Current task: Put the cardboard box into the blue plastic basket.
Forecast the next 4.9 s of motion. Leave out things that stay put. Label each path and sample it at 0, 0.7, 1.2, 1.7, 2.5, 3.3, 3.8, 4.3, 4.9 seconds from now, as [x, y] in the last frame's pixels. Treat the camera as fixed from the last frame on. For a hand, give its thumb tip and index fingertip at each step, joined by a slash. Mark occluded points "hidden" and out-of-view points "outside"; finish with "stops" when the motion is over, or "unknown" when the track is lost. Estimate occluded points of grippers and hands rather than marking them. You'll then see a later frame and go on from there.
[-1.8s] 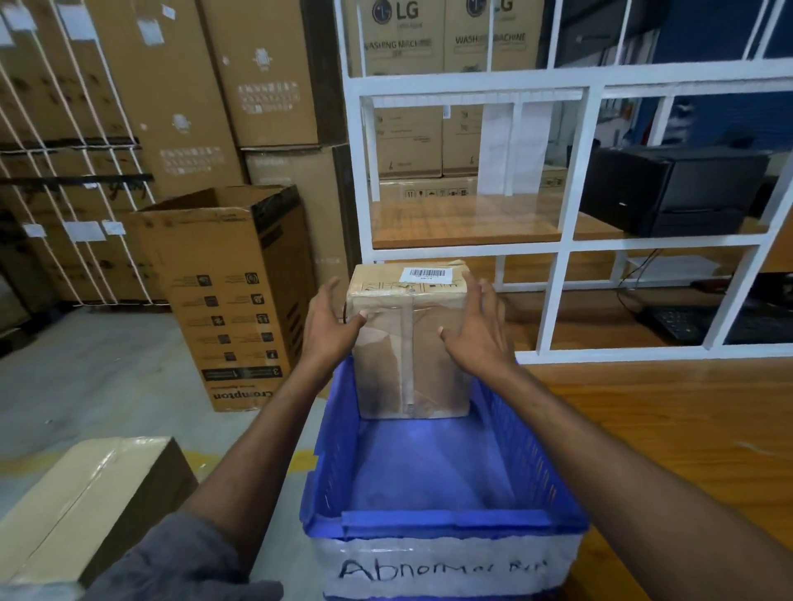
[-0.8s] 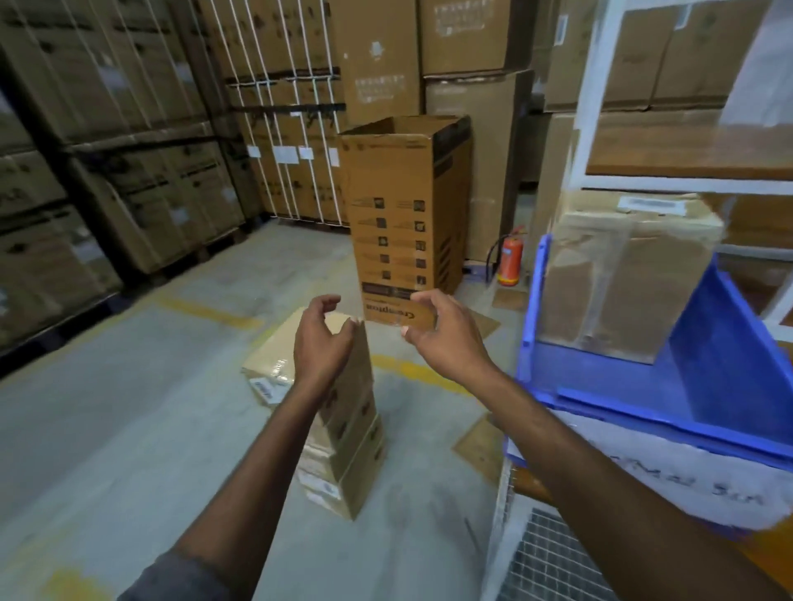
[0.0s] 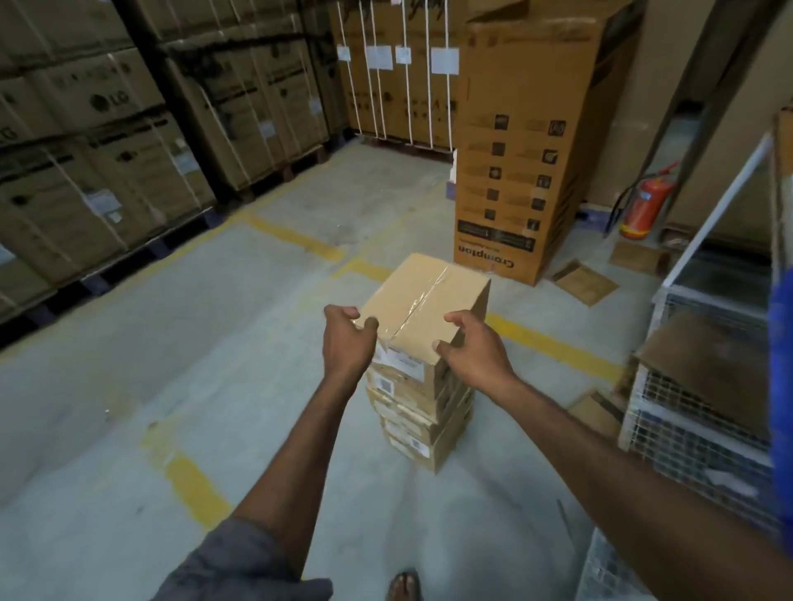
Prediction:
brown cardboard box with a torn hole: [421, 316] [420, 312] [434, 306] [526, 299] hidden hidden hidden outside outside
left hand: [370, 318]/[352, 314] [391, 310]/[370, 303] [409, 301]/[375, 297] [465, 298]/[407, 289] unknown
right hand: [433, 343]/[444, 318] [422, 334]/[458, 325] [453, 312]/[486, 292] [599, 327]/[658, 270] unknown

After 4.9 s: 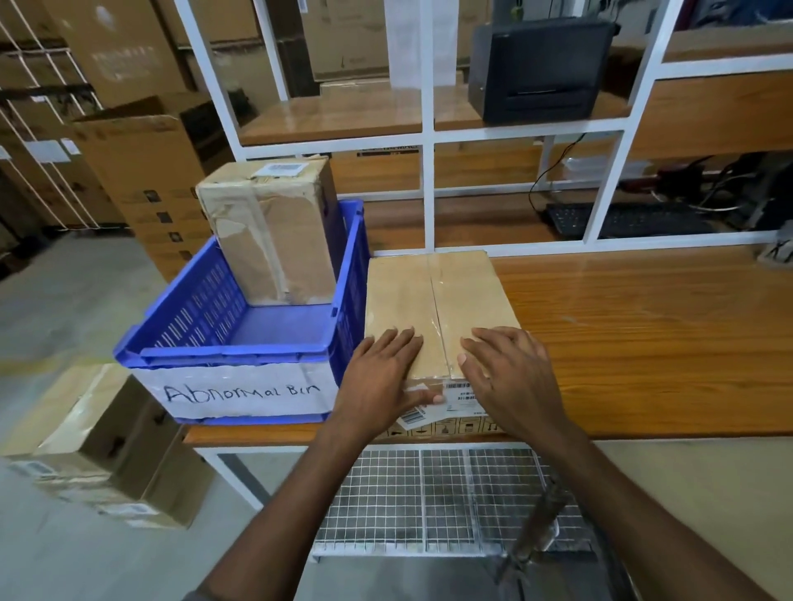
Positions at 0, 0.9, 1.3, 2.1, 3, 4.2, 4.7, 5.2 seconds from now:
brown cardboard box with a torn hole: [441, 337] [440, 342] [446, 343] [445, 338] [448, 295] [433, 303] [436, 299] [439, 300]
left hand: [444, 395]/[418, 330] [411, 325]/[410, 328] [420, 305]/[394, 275] [404, 268]/[399, 253] [396, 197]/[375, 193] [412, 233]/[401, 239] [406, 218]/[407, 228] [409, 218]/[389, 192]
right hand: [467, 356]/[465, 342] [465, 314]/[460, 296] [452, 304]/[471, 269] [445, 264]/[466, 239] [469, 189]/[482, 185] [457, 246]/[459, 228] [457, 213]/[459, 224] [450, 215]/[456, 183]

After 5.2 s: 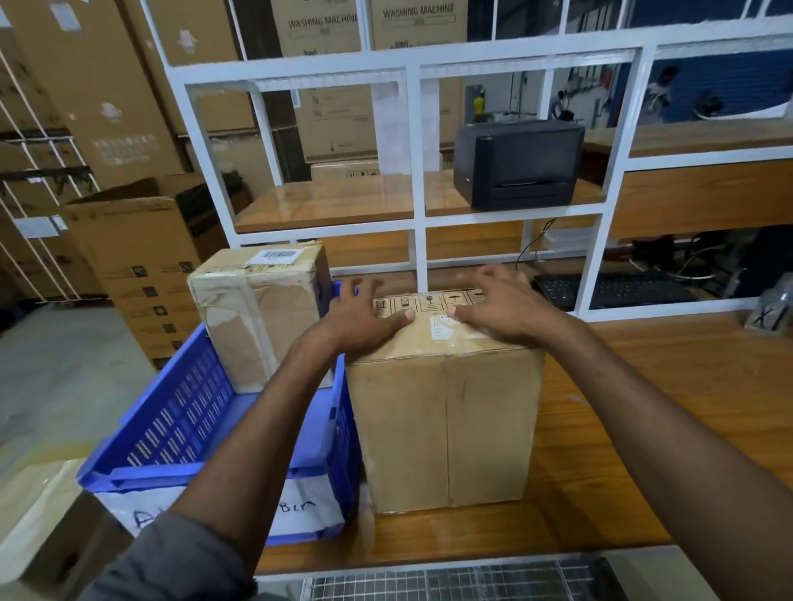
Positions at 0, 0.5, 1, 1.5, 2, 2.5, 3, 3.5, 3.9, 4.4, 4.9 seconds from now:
brown cardboard box with a torn hole: [446, 397] [453, 376] [445, 411] [445, 411] [443, 407] [448, 406] [448, 405] [458, 376] [449, 375] [437, 386] [437, 389]
left hand: [412, 312]/[388, 284] [418, 361]/[394, 309] [430, 425]/[409, 426] [431, 422]/[407, 395] [421, 400]/[427, 388] [416, 351]/[400, 332] [415, 324]/[396, 307] [407, 278]/[388, 268] [390, 293]/[380, 284] [383, 344]/[362, 324] [419, 320]/[401, 297]
right hand: [453, 309]/[455, 274] [469, 334]/[479, 286] [477, 425]/[484, 426] [462, 421]/[471, 402] [461, 391]/[453, 377] [457, 352]/[477, 334] [465, 318]/[478, 304] [481, 279]/[490, 273] [498, 289]/[518, 282] [488, 344]/[501, 320] [468, 327]/[480, 290]

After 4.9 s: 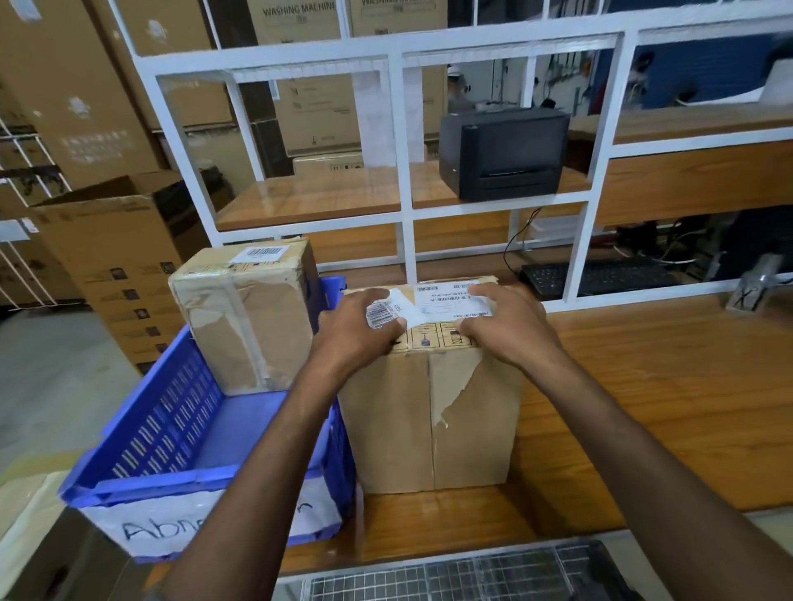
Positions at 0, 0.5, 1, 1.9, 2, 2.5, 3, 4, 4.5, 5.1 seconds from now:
brown cardboard box with a torn hole: [431, 384] [431, 382] [439, 388] [487, 369] [473, 367] [458, 367] [440, 351] [453, 359] [455, 327] [460, 372]
left hand: [411, 315]/[391, 292] [422, 314]/[398, 290] [361, 296]/[376, 292] [453, 334]/[427, 301] [451, 320]/[420, 294] [435, 284]/[405, 251] [417, 329]/[385, 299] [434, 403]/[397, 345] [446, 378]/[415, 316] [449, 386]/[408, 315]
right hand: [460, 320]/[471, 282] [446, 300]/[448, 281] [416, 346]/[430, 310] [486, 350]/[484, 313] [494, 339]/[489, 303] [473, 282]/[498, 243] [454, 309]/[498, 258] [468, 388]/[501, 345] [469, 373]/[500, 307] [466, 381]/[478, 326]

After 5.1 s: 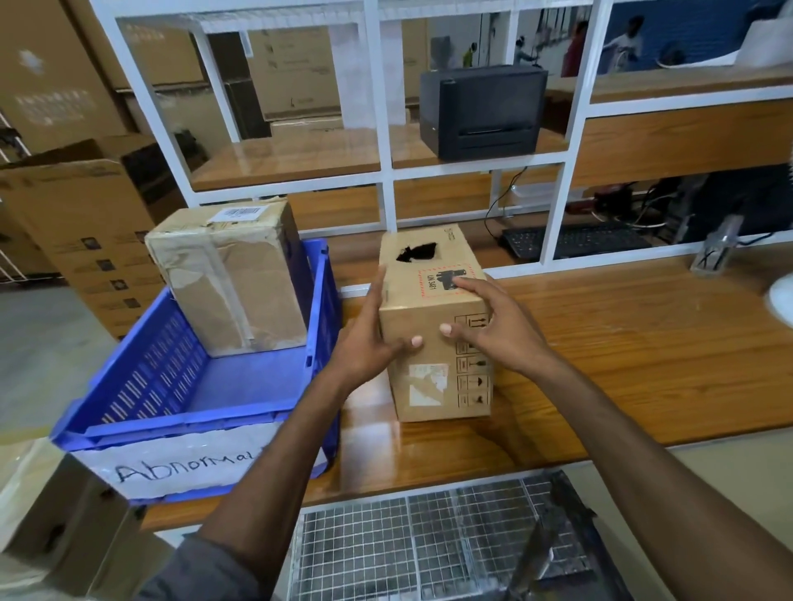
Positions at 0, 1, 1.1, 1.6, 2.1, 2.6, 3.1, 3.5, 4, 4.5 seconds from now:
brown cardboard box with a torn hole: [435, 320] [436, 320] [434, 314] [440, 311] [425, 284] [437, 281] [431, 300] [404, 336] [391, 353] [400, 329]
left hand: [424, 332]/[386, 267] [430, 375]/[392, 323] [425, 343]/[384, 296] [434, 357]/[389, 278] [435, 356]/[375, 300] [408, 316]/[388, 298] [409, 390]/[386, 310] [454, 347]/[410, 304] [468, 390]/[400, 367] [424, 357]/[397, 347]
right hand: [440, 326]/[453, 277] [445, 372]/[490, 303] [444, 341]/[486, 279] [441, 360]/[496, 270] [462, 376]/[496, 284] [454, 375]/[500, 297] [455, 384]/[481, 355] [486, 325]/[460, 331] [463, 268]/[472, 247] [459, 252]/[484, 237]

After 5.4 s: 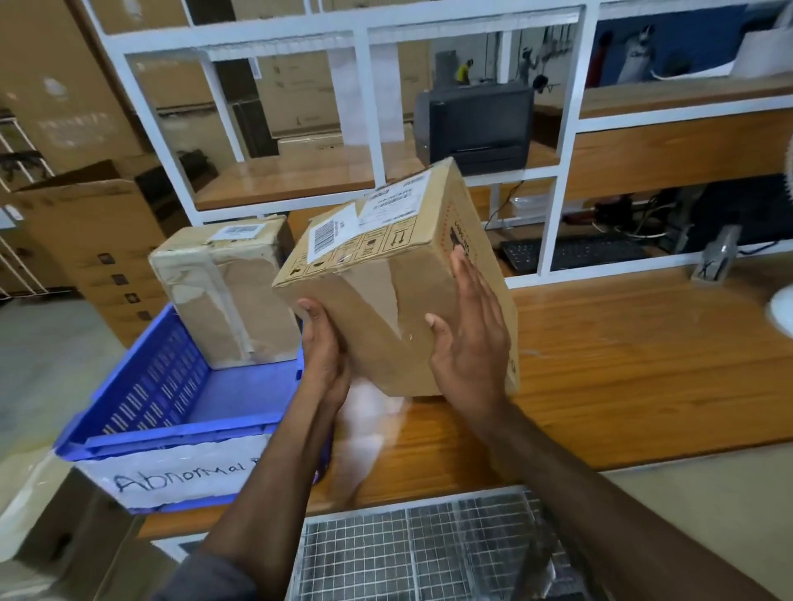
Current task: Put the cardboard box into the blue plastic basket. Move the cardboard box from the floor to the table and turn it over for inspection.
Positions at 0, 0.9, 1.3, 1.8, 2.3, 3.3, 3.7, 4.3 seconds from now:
brown cardboard box with a torn hole: [399, 283] [220, 219] [189, 277] [208, 327] [211, 343] [182, 343] stops
left hand: [306, 291]/[329, 285] [120, 216]/[92, 203] [111, 295]/[75, 264] [147, 350]/[126, 314] [153, 365]/[136, 323] [125, 357]/[78, 302] [87, 380]/[67, 334] outside
right hand: [428, 316]/[465, 253] [261, 254]/[333, 181] [199, 303]/[261, 240] [221, 339]/[268, 270] [228, 351]/[267, 298] [211, 351]/[250, 274] [184, 372]/[205, 345] outside

